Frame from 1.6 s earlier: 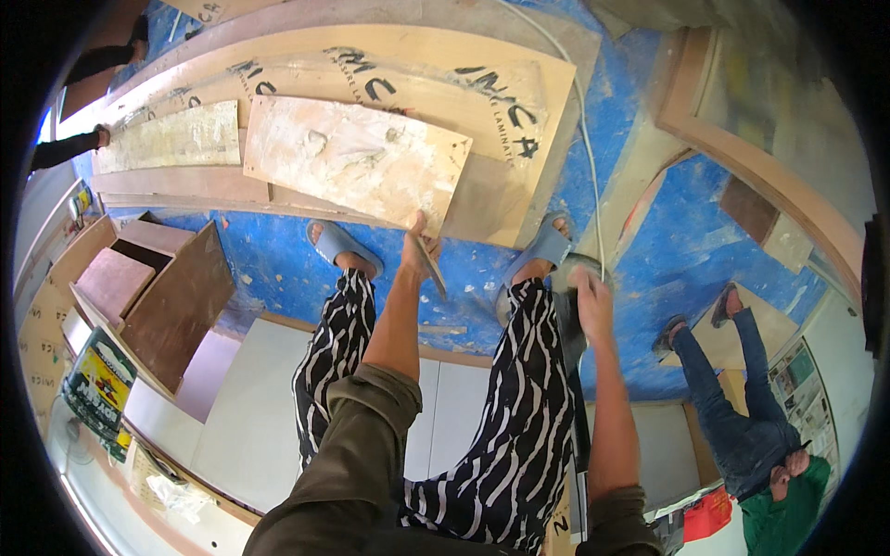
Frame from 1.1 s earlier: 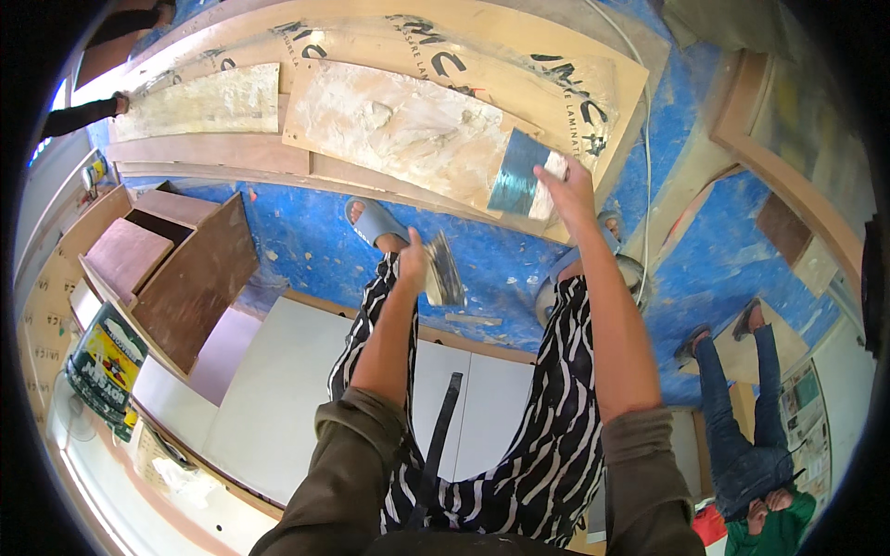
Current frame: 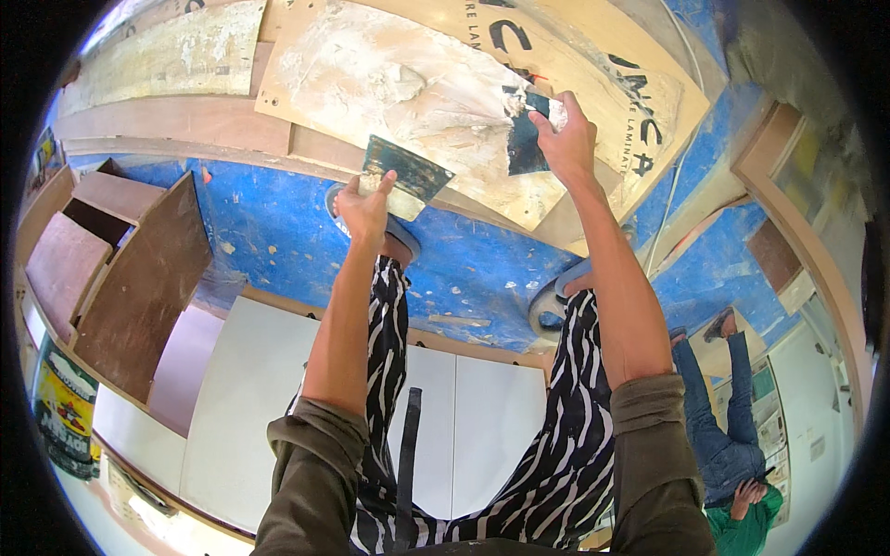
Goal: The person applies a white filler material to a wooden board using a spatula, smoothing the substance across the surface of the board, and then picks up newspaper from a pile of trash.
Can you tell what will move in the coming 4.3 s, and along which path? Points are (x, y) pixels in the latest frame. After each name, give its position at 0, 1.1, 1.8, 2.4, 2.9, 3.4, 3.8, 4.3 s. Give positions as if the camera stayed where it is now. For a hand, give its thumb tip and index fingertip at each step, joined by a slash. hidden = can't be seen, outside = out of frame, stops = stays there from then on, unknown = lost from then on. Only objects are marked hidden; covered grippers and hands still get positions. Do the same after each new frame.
dark scraper with beige wooden grip: (402, 178) (374, 161) (350, 170) (383, 233) (518, 325) (445, 263) (421, 275) (372, 251)
blue steel scraper with white-crusted grip: (531, 131) (424, 93) (409, 88) hidden hidden (759, 234) (552, 172) (498, 175)
left hand: (392, 173)/(379, 175) (365, 158)/(355, 160) (333, 165)/(320, 161) (349, 229)/(335, 205) (502, 331)/(482, 309) (432, 261)/(414, 249) (409, 276)/(404, 268) (364, 252)/(360, 247)
right hand: (529, 111)/(550, 102) (423, 76)/(446, 62) (400, 63)/(418, 44) unknown

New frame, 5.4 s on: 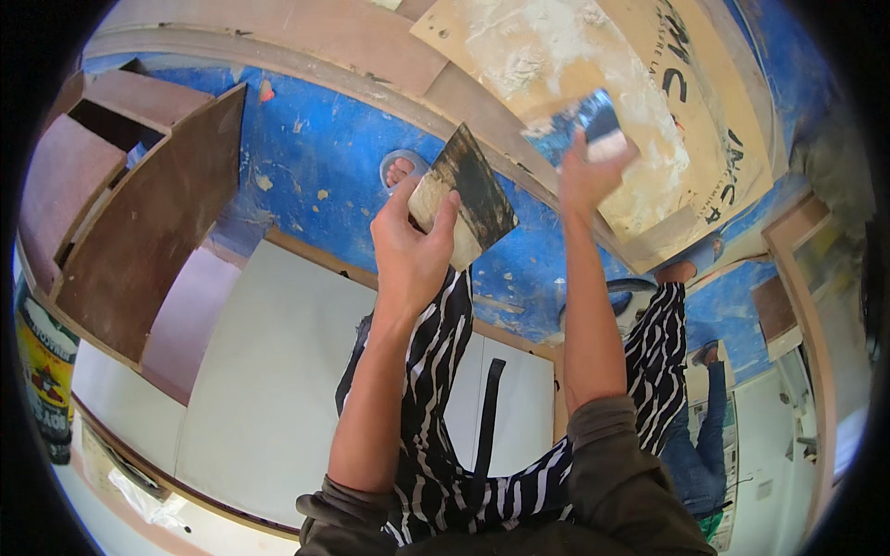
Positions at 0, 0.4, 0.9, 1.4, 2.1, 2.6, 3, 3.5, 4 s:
dark scraper with beige wooden grip: (466, 197) (527, 236) (557, 202) (561, 212) (571, 215) (581, 215) (583, 219) (586, 217) (589, 215)
blue steel scraper with white-crusted grip: (576, 132) (660, 193) (678, 175) (656, 110) (627, 77) (608, 71) (580, 49) (595, 71) (570, 22)
left hand: (452, 198)/(441, 190) (522, 238)/(511, 217) (567, 160)/(537, 169) (571, 163)/(540, 167) (578, 165)/(553, 172) (583, 164)/(560, 168) (584, 165)/(564, 169) (579, 168)/(561, 169) (588, 163)/(566, 169)
right hand: (577, 125)/(622, 124) (669, 193)/(693, 200) (682, 168)/(700, 178) (659, 102)/(685, 110) (619, 60)/(652, 60) (604, 60)/(639, 60) (574, 38)/(615, 37) (596, 56)/(627, 54) (570, 15)/(609, 12)

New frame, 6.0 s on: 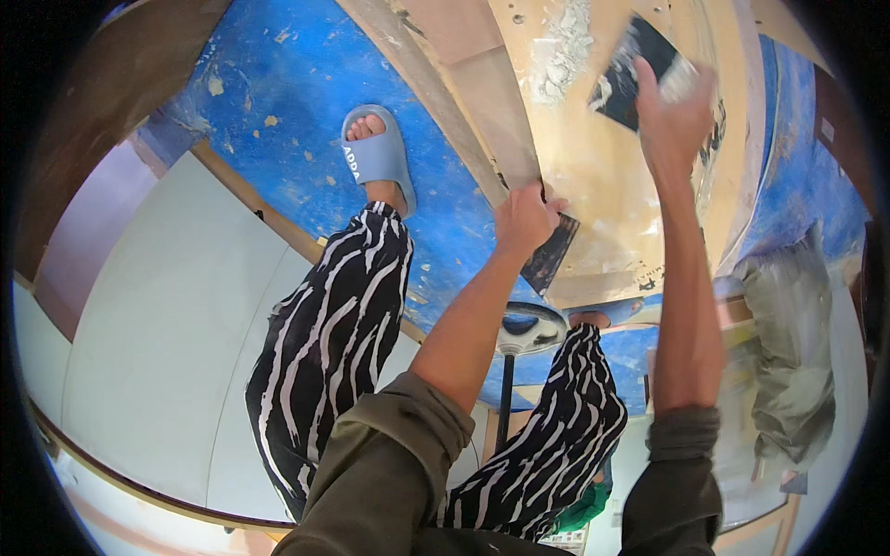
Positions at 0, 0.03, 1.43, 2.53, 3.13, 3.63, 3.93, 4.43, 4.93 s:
small plywood board smeared with filler: (598, 132) (598, 132) (598, 132) (580, 186) (581, 178) (581, 178) (581, 178) (581, 178) (571, 159)
dark scraper with beige wooden grip: (548, 250) (545, 250) (513, 324) (537, 295) (511, 274) (478, 304) (499, 326) (488, 322) (539, 288)
blue steel scraper with white-crusted grip: (640, 76) (650, 115) (599, 270) (598, 279) (599, 261) (583, 236) (583, 222) (574, 230) (617, 270)
left hand: (561, 205)/(544, 199) (560, 204)/(543, 199) (545, 294)/(531, 273) (552, 259)/(543, 253) (537, 240)/(531, 231) (503, 267)/(498, 254) (517, 287)/(513, 276) (497, 280)/(494, 274) (556, 251)/(539, 243)
right hand: (640, 79)/(686, 84) (652, 99)/(698, 108) (609, 267)/(614, 262) (606, 274)/(617, 269) (602, 258)/(605, 256) (591, 234)/(599, 236) (592, 219)/(605, 223) (590, 221)/(599, 226) (626, 266)/(628, 264)

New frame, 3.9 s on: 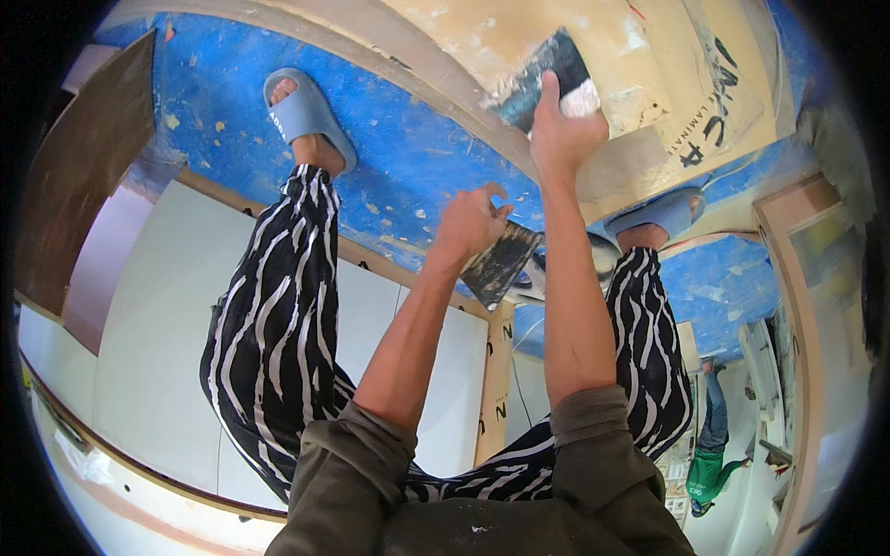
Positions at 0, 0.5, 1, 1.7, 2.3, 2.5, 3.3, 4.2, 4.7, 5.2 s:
small plywood board smeared with filler: (515, 35) (515, 35) (490, 21) (500, 40) (524, 45) (517, 35) (499, 24) (500, 26) (476, 15) (466, 8)
dark scraper with beige wooden grip: (498, 263) (479, 261) (533, 199) (528, 195) (538, 200) (538, 200) (525, 192) (538, 202) (529, 204) (525, 203)
blue steel scraper with white-crusted grip: (544, 86) (524, 94) (625, 141) (598, 85) (570, 66) (580, 89) (621, 57) outside (653, 63) (615, 2)
left hand: (505, 207)/(500, 195) (475, 204)/(474, 199) (534, 142)/(516, 143) (535, 146)/(514, 148) (545, 149)/(531, 149) (543, 148)/(526, 148) (534, 144)/(518, 141) (544, 149)/(529, 145) (538, 152)/(521, 150) (534, 151)/(519, 149)
right hand: (549, 75)/(578, 80) (535, 71)/(562, 79) (633, 127)/(641, 129) (612, 88)/(637, 92) (573, 49)/(614, 61) (567, 56)/(591, 65) (635, 55)/(652, 55) outside (651, 37)/(660, 38) outside

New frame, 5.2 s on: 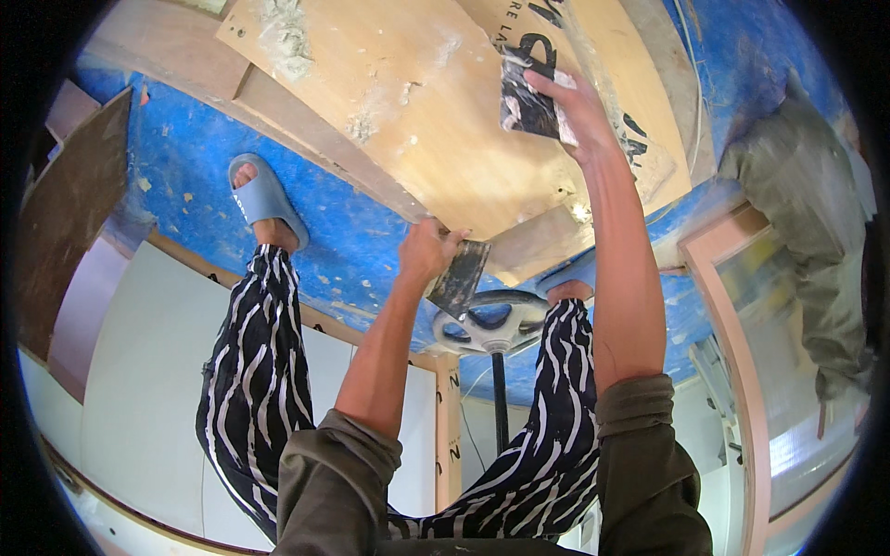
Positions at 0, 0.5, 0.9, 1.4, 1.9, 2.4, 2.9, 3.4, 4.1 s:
small plywood board smeared with filler: (410, 104) (414, 100) (431, 95) (444, 106) (448, 95) (440, 89) (435, 107) (442, 94) (444, 79)
dark scraper with beige wooden grip: (458, 277) (463, 278) (469, 279) (470, 280) (494, 252) (481, 264) (468, 276) (467, 283) (472, 274)
blue steel scraper with white-crusted grip: (537, 100) (528, 148) (461, 87) (495, 166) (408, 118) (412, 123) (529, 206) (401, 29) outside
left hand: (464, 232)/(453, 228) (466, 235)/(456, 231) (476, 236)/(458, 237) (476, 237)/(458, 239) (474, 235)/(464, 229) (480, 232)/(470, 221) (477, 234)/(463, 231) stops
right hand: (526, 78)/(539, 66) (523, 130)/(565, 119) (457, 72)/(507, 62) (499, 150)/(543, 134) (421, 119)/(455, 107) (413, 104)/(458, 97) (539, 186)/(563, 179) (413, 3)/outside outside

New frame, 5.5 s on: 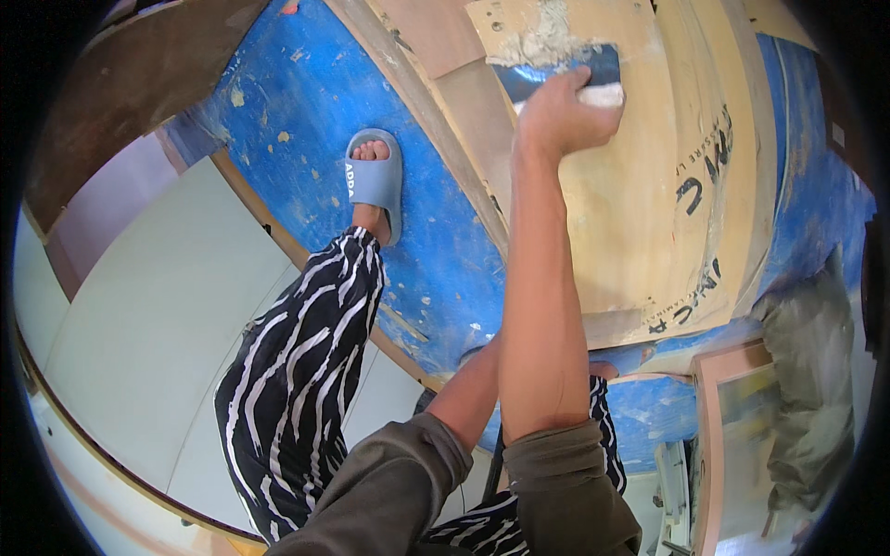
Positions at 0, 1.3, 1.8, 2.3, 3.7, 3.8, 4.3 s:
small plywood board smeared with filler: (587, 150) (636, 210) hidden hidden hidden outside (634, 310)
dark scraper with beige wooden grip: hidden (464, 369) hidden hidden hidden outside (386, 374)
blue steel scraper with white-crusted grip: (559, 78) (652, 314) hidden hidden outside outside (653, 333)
left hand: (554, 304)/(542, 297) (511, 328)/(523, 268) unknown
right hand: (586, 67)/(610, 77) (682, 299)/(700, 292) unknown

